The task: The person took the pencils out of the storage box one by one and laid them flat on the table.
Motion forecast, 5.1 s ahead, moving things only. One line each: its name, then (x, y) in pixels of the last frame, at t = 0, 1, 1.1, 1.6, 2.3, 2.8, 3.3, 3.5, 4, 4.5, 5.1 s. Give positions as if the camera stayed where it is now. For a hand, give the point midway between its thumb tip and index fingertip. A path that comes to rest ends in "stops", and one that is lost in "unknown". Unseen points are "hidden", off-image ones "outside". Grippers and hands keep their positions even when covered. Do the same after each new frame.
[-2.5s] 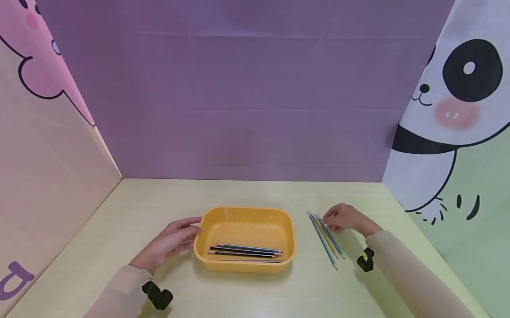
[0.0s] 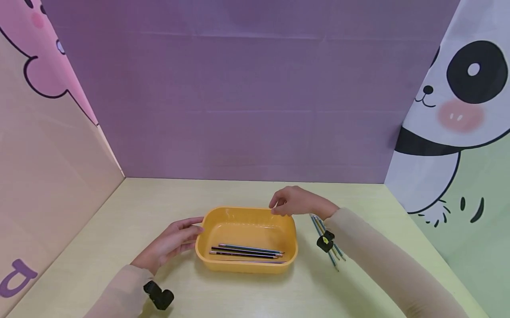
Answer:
blue striped pencil: (251, 248) (251, 248) (251, 248) (251, 248) (251, 248) (250, 249) (250, 249) (250, 248) (252, 244) (255, 240) (261, 235)
right hand: (264, 210) (240, 223) (238, 225) (231, 236) (228, 244) (231, 248) (230, 247) (229, 245) (230, 243) (232, 237) (238, 232)

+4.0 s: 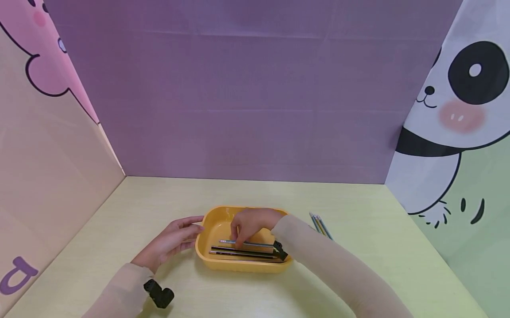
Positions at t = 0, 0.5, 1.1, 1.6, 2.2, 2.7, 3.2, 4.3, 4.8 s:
blue striped pencil: (252, 244) (254, 239) (261, 234) (274, 230) (294, 231) (312, 230) (327, 231) (339, 238) (337, 241)
right hand: (230, 242) (232, 236) (238, 231) (251, 226) (271, 224) (288, 221) (304, 220) (319, 223) (320, 223)

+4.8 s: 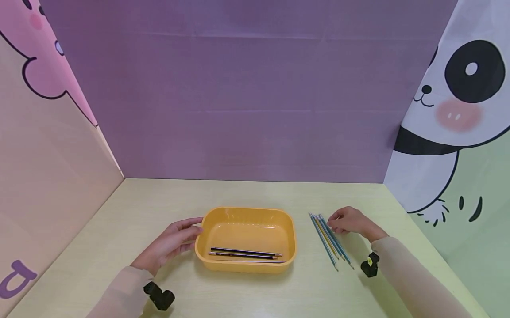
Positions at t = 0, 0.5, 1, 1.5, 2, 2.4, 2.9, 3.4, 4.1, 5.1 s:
right hand: (319, 223) (316, 217) (300, 209) (281, 207) (264, 210) (247, 218) (235, 228) (228, 238) (226, 249) (228, 247)

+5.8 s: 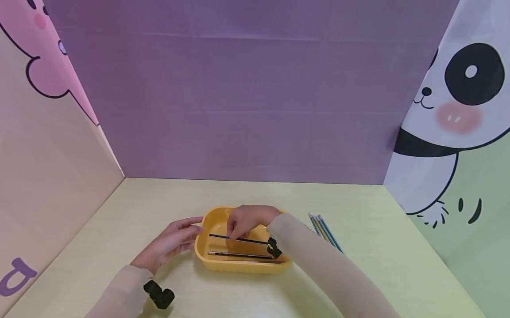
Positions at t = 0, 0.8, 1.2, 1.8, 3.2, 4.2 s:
black pencil: (245, 240) (253, 227) (268, 220) (295, 218) (344, 235) (341, 242)
right hand: (225, 237) (232, 223) (247, 215) (271, 210) (323, 221) (326, 224)

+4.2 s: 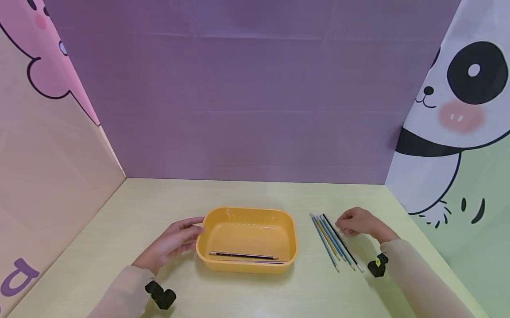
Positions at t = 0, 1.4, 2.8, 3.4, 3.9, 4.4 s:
right hand: (328, 224) (307, 209) (261, 216) (246, 222) (236, 229) (229, 241)

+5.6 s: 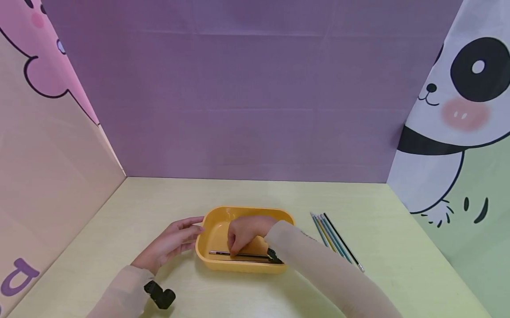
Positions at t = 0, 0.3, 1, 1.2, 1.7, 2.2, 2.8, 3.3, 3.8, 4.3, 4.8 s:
black pencil with eraser: (243, 254) (244, 254) (245, 248) (245, 245) (248, 242) (253, 234) (269, 224) (288, 221) (311, 220) (330, 223) (341, 228)
right hand: (227, 252) (229, 251) (229, 243) (227, 243) (229, 240) (234, 231) (249, 219) (267, 216) (289, 212) (308, 213) (320, 217)

